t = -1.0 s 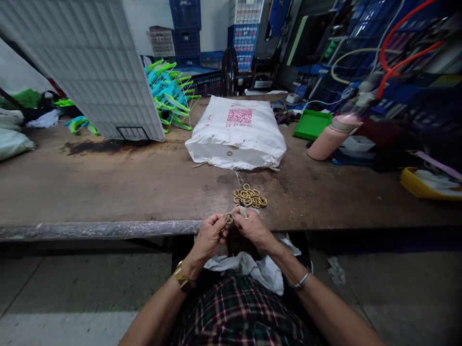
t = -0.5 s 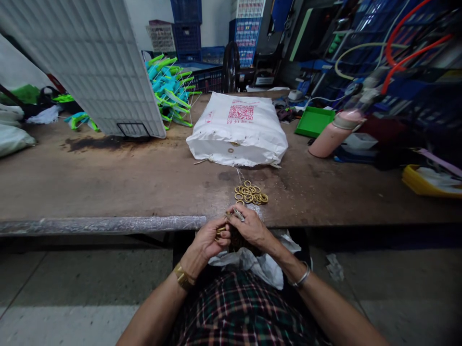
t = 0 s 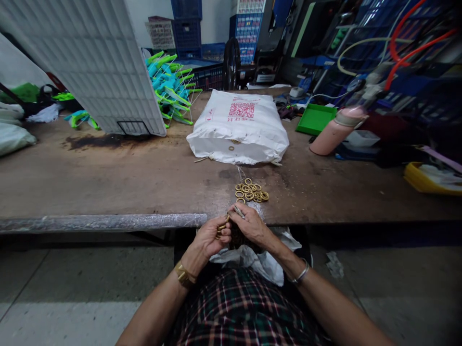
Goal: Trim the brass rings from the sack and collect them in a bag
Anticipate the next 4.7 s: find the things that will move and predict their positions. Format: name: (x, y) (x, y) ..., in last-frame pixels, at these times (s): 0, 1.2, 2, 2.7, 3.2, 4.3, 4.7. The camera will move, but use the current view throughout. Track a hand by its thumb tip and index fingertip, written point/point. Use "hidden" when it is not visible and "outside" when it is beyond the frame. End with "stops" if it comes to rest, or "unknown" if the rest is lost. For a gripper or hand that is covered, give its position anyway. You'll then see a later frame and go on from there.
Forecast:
small white-handled trimming knife: (239, 211) (233, 221) (239, 201) (242, 208) (239, 202) (245, 197) (239, 192)
handful of brass rings: (220, 231) hidden (220, 237) hidden hidden (222, 222) (214, 218)
brass ring: (228, 217) hidden (224, 226) hidden hidden hidden hidden
brass ring: hidden hidden hidden (231, 211) (230, 208) (229, 205) (219, 207)
right hand: (230, 212)/(230, 218) (237, 224)/(230, 225) (242, 204)/(243, 200) (235, 207)/(235, 209) (230, 202)/(235, 210) (247, 200)/(244, 199) (240, 193)/(241, 192)

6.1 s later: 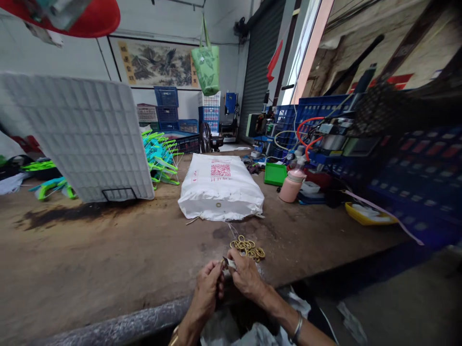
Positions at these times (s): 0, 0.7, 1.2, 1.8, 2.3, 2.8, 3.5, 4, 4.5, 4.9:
small white-handled trimming knife: (230, 263) (257, 280) (258, 285) (251, 299) (257, 283) (261, 255) (231, 245) (231, 244) (239, 244) (251, 267)
handful of brass rings: hidden hidden hidden hidden (255, 342) (247, 330) (234, 334) outside outside (235, 303)
brass ring: (224, 263) (250, 293) (250, 297) (250, 299) (269, 321) (252, 304) hidden hidden hidden hidden
brass ring: hidden hidden hidden hidden hidden hidden hidden hidden (236, 250) (247, 288)
left hand: (223, 262)/(224, 272) (252, 290)/(250, 299) (251, 296)/(249, 307) (250, 295)/(247, 308) (264, 317)/(262, 333) (252, 304)/(251, 300) (249, 338)/outside unknown
right hand: (232, 267)/(227, 264) (250, 283)/(253, 292) (249, 288)/(252, 300) (255, 305)/(246, 304) (262, 289)/(255, 282) (259, 256)/(255, 252) (233, 248)/(234, 245) (235, 249)/(233, 243) (238, 247)/(236, 247) (245, 281)/(243, 278)

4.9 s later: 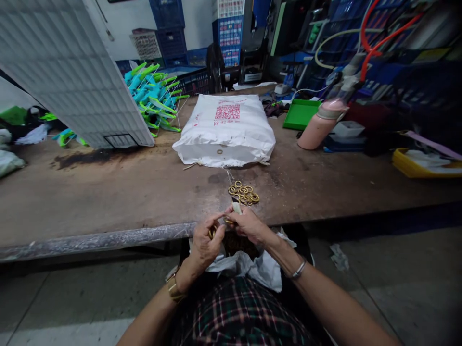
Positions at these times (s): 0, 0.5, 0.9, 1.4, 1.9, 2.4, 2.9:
small white-handled trimming knife: (236, 207) (237, 212) (239, 216) (236, 219) (237, 218) (231, 230) (227, 233)
brass ring: (229, 222) (230, 227) (225, 226) (227, 228) (227, 228) (222, 229) (221, 232)
left hand: (225, 227)/(226, 216) (224, 228)/(225, 220) (224, 228)/(226, 231) (229, 228)/(229, 233) (227, 227)/(227, 234) (222, 227)/(219, 234) (221, 230)/(217, 239)
right hand: (227, 216)/(227, 214) (227, 225)/(226, 220) (227, 218)/(228, 226) (228, 219)/(232, 229) (228, 220)/(229, 230) (228, 231)/(225, 236) (229, 238)/(222, 236)

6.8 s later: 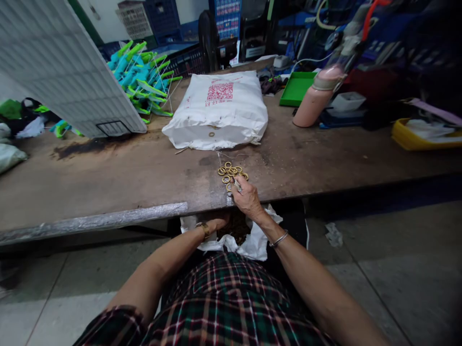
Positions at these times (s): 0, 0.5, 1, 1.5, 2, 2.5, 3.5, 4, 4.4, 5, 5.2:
small white-handled trimming knife: (238, 185) (238, 185) (242, 185) (242, 189) (242, 189) (240, 191) (239, 191) (240, 190) (233, 194) (229, 196) (229, 197)
brass ring: (229, 188) (229, 188) (229, 188) (228, 196) (228, 194) (227, 194) (227, 195) (225, 195) (219, 206) stops
right hand: (233, 185)/(230, 181) (234, 186)/(231, 181) (236, 187)/(232, 184) (233, 194)/(231, 193) (233, 193)/(231, 193) (231, 192)/(229, 193) (230, 192)/(229, 195) (229, 194)/(227, 193) (222, 202)/(221, 201) (218, 199)/(222, 207) (218, 199)/(222, 208)

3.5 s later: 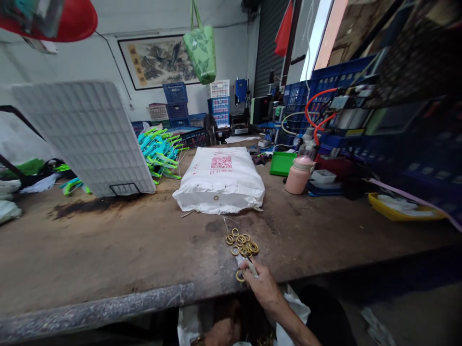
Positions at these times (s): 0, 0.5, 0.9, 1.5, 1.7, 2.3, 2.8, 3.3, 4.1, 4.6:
small white-handled trimming knife: (252, 268) (253, 267) (247, 274) (243, 277) (243, 278) (242, 278) (234, 294) (241, 270) (232, 255) (233, 260)
brass ring: (240, 276) (239, 276) (235, 293) (233, 290) (232, 291) (228, 292) (225, 292) (232, 304) (211, 294) hidden
right hand: (242, 270)/(241, 273) (242, 274)/(239, 270) (236, 286)/(234, 283) (231, 281)/(236, 293) (231, 281)/(236, 295) (232, 279)/(234, 294) (238, 301)/(232, 297) (247, 279)/(242, 273) (234, 259)/(236, 251) (231, 264)/(231, 264)

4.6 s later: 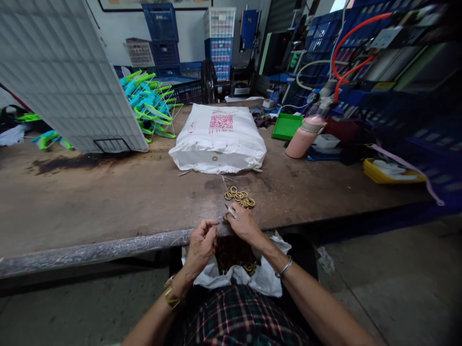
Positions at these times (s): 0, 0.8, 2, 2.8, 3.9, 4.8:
small white-handled trimming knife: (231, 211) (232, 219) (223, 232) (236, 208) (232, 192) (226, 216)
brass ring: (227, 216) (219, 229) (215, 232) (224, 234) hidden hidden
brass ring: hidden hidden hidden hidden (223, 196) (218, 222)
left hand: (219, 227)/(218, 225) (220, 232)/(223, 233) (217, 228)/(215, 236) (220, 235)/(220, 245) (214, 216)/(212, 220) (219, 223)/(220, 229)
right hand: (229, 215)/(229, 214) (221, 223)/(223, 230) (225, 236)/(221, 237) (238, 210)/(234, 209) (225, 192)/(227, 195) (218, 218)/(224, 225)

